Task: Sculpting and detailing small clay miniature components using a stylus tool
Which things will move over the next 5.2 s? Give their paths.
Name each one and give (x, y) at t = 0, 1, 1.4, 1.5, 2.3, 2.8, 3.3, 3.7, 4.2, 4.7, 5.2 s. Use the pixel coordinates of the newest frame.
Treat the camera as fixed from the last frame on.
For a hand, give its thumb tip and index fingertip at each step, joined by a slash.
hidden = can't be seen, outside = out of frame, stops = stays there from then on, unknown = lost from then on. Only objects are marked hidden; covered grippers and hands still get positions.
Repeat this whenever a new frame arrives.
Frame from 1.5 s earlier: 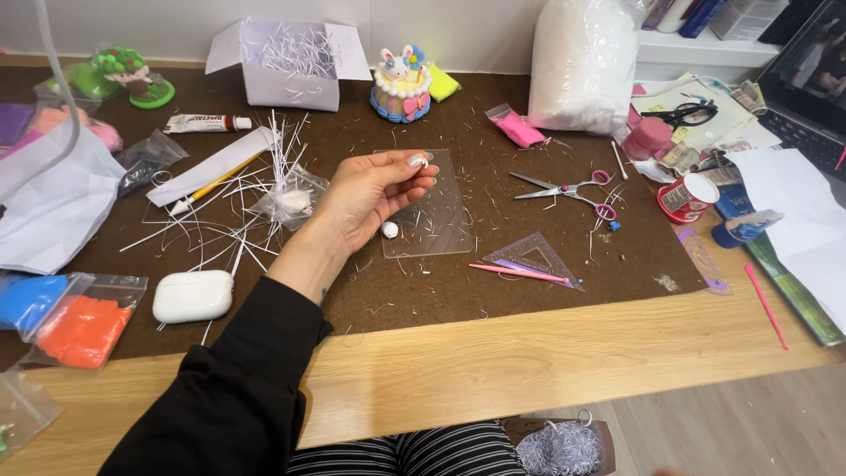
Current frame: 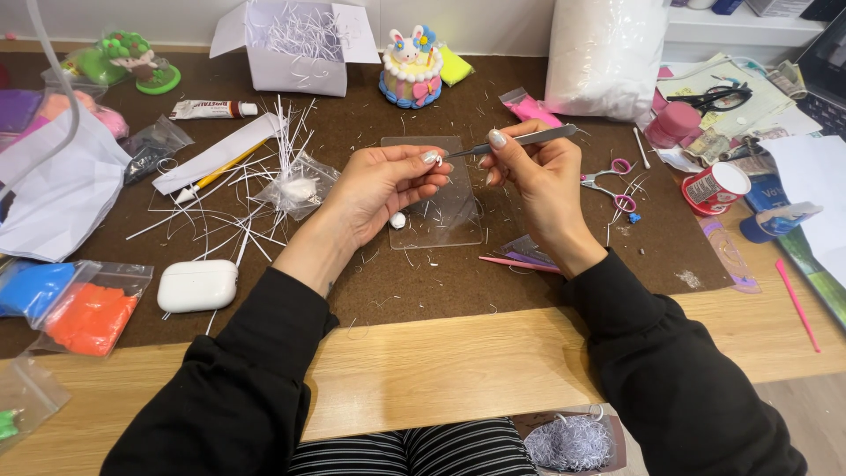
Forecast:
metal tweezers: (513, 141) (510, 144) (512, 144) (517, 142) (523, 138) (525, 138) (526, 137) (508, 159) (510, 158) (523, 155) (509, 177)
tiny curved white clay strip: (439, 160) (441, 161) (442, 161) (448, 156) (452, 152) (453, 152) (442, 183) stops
small white clay cup: hidden hidden hidden hidden hidden hidden hidden (424, 176) (425, 178) (430, 162) (443, 160)
left hand: (436, 157)/(442, 153) (438, 157)/(444, 154) (436, 157)/(442, 154) (428, 150)/(433, 146) (428, 169)/(425, 161) (425, 180)/(419, 174) (411, 176)/(417, 174) (406, 168)/(409, 162) (413, 175)/(414, 182) (421, 163)/(424, 160) (439, 163)/(439, 157)
right hand: (494, 134)/(493, 136) (492, 133)/(492, 138) (494, 131)/(495, 137) (500, 128)/(501, 134) (505, 126)/(507, 132) (507, 124)/(509, 131) (499, 132)/(502, 137) (489, 154)/(480, 152) (483, 161)/(477, 157) (489, 155)/(485, 151) (452, 175)/(470, 140)

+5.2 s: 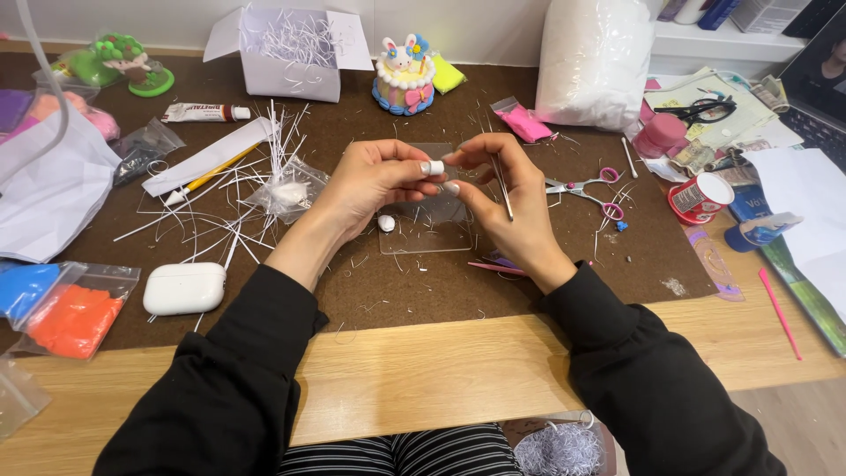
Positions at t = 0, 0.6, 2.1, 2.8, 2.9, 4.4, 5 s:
metal tweezers: (501, 184) (492, 189) (512, 153) (483, 164) (483, 163) (467, 153) (470, 153)
small white clay cup: (436, 167) (445, 176) (423, 169) (417, 169) (417, 169) (419, 184) (420, 184)
left hand: (432, 170)/(432, 163) (440, 179)/(439, 166) (417, 172)/(418, 159) (406, 171)/(413, 167) (405, 170)/(412, 166) (411, 183)/(416, 167) (411, 184)/(417, 169)
right hand: (445, 181)/(462, 147) (453, 182)/(460, 159) (498, 141)/(476, 129) (456, 163)/(455, 173) (455, 163)/(454, 173) (445, 159)/(451, 167) (446, 160)/(451, 169)

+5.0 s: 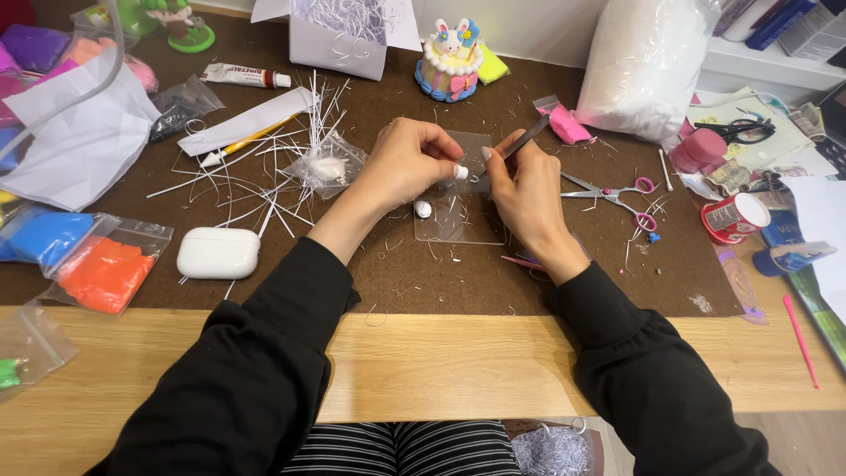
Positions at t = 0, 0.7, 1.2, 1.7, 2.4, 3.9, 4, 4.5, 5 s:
metal tweezers: (514, 145) (534, 153) (514, 160) (514, 164) (494, 207) (512, 222) (529, 216) (490, 237) (480, 250)
tiny curved white clay strip: (473, 178) (465, 188) (456, 197) stops
small white clay cup: (461, 172) (464, 174) (443, 161) (448, 168) (445, 156) stops
left hand: (451, 170)/(458, 156) (460, 173)/(466, 155) (439, 161)/(443, 145) (441, 168)/(446, 151) (436, 158)/(442, 148) (435, 160)/(442, 153) stops
right hand: (489, 150)/(492, 160) (494, 150)/(495, 152) (477, 169)/(477, 174) (475, 169)/(476, 182) (488, 189)/(470, 178) (493, 208)/(474, 188) (504, 203)/(483, 183) (471, 221)/(461, 200) (459, 233)/(450, 216)

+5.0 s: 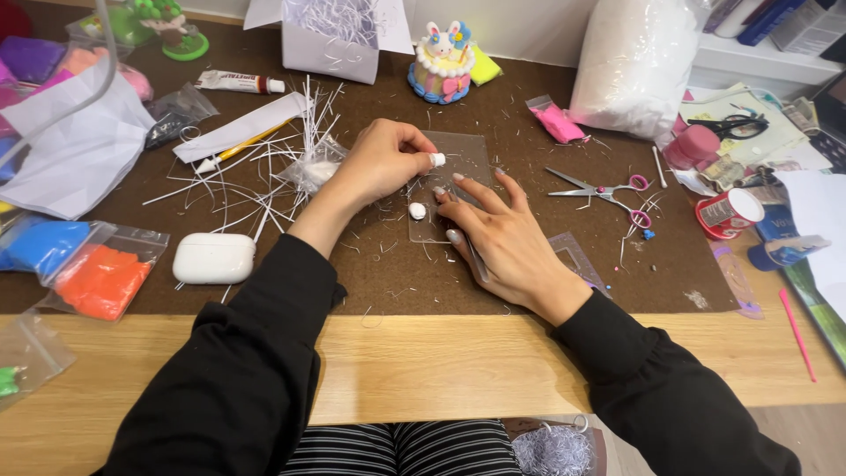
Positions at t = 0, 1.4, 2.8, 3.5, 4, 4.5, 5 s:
metal tweezers: (473, 251) (491, 234) (532, 170) (536, 160) (527, 168) (504, 181) (524, 167)
tiny curved white clay strip: (447, 200) (447, 200) (447, 200) (447, 200) (447, 200) (447, 200) (468, 194)
left hand: (428, 164)/(435, 157) (429, 163)/(435, 156) (430, 162)/(436, 155) (435, 168)/(441, 157) (436, 169)/(442, 164) (437, 174)/(444, 167) (448, 154)/(456, 147)
right hand: (452, 235)/(443, 217) (467, 215)/(459, 201) (510, 169)/(493, 156) (528, 167)/(521, 150) (506, 175)/(501, 164) (482, 193)/(479, 185) (496, 177)/(493, 175)

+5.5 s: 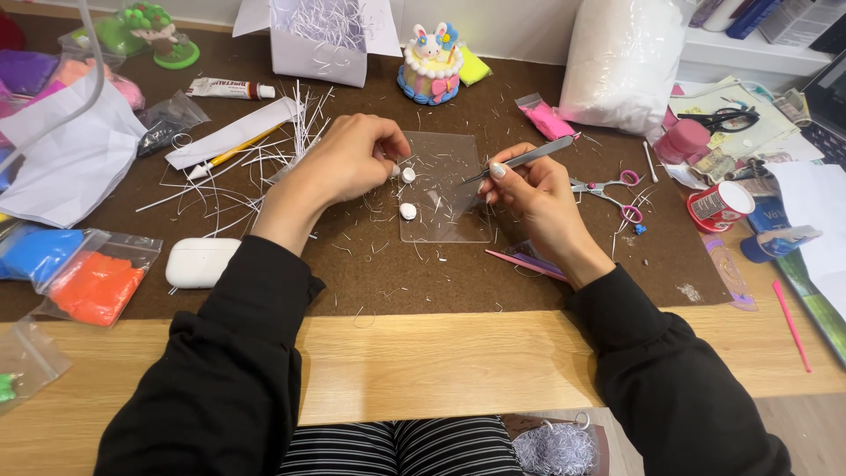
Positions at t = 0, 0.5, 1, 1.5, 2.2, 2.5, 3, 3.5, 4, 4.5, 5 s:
metal tweezers: (516, 161) (476, 171) (458, 180) (469, 175) (506, 151) (507, 150) (507, 150) (513, 148) (508, 151) stops
tiny curved white clay strip: (443, 194) (430, 197) (416, 201) (421, 197) (443, 182) (444, 183) (445, 181) (442, 175) (442, 183) stops
small white clay cup: (408, 175) (408, 174) (406, 174) (412, 171) (437, 174) (439, 175) (439, 176) (434, 172) (434, 179) stops
left hand: (391, 168)/(401, 158) (398, 176)/(401, 169) (397, 176)/(399, 175) (407, 174)/(408, 171) (429, 187)/(437, 173) (422, 178)/(437, 173) (431, 172)/(440, 176) (428, 167)/(436, 172) (429, 172)/(435, 179) (433, 177)/(439, 185) (433, 177)/(439, 184)
right hand: (492, 166)/(489, 164) (448, 179)/(450, 181) (430, 191)/(438, 189) (441, 184)/(445, 179) (472, 158)/(479, 155) (474, 158)/(481, 155) (474, 158)/(481, 155) (484, 152)/(490, 151) (474, 160)/(479, 160) stops

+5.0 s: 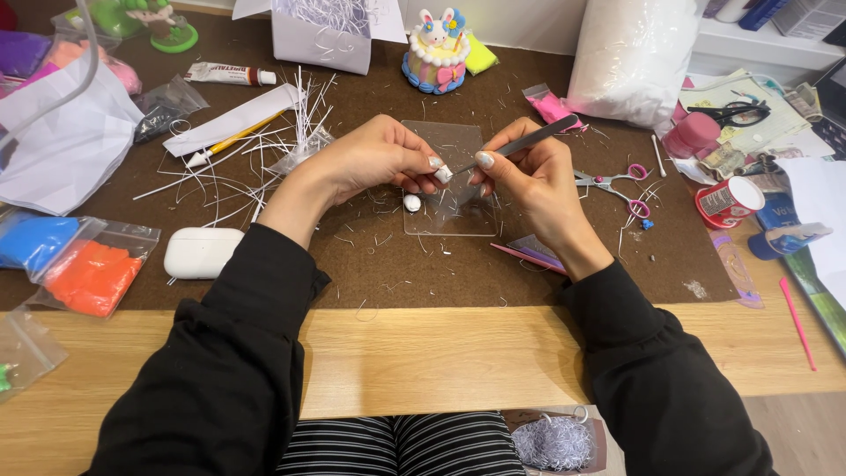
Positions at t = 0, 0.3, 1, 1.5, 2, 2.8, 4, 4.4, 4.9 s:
left hand: (438, 169)/(444, 176) (439, 168)/(446, 177) (439, 168)/(445, 174) (442, 164)/(447, 175) (441, 165)/(446, 176) (442, 165)/(448, 177) (439, 192)/(443, 182) (433, 182)/(436, 183) (433, 189)/(436, 192)

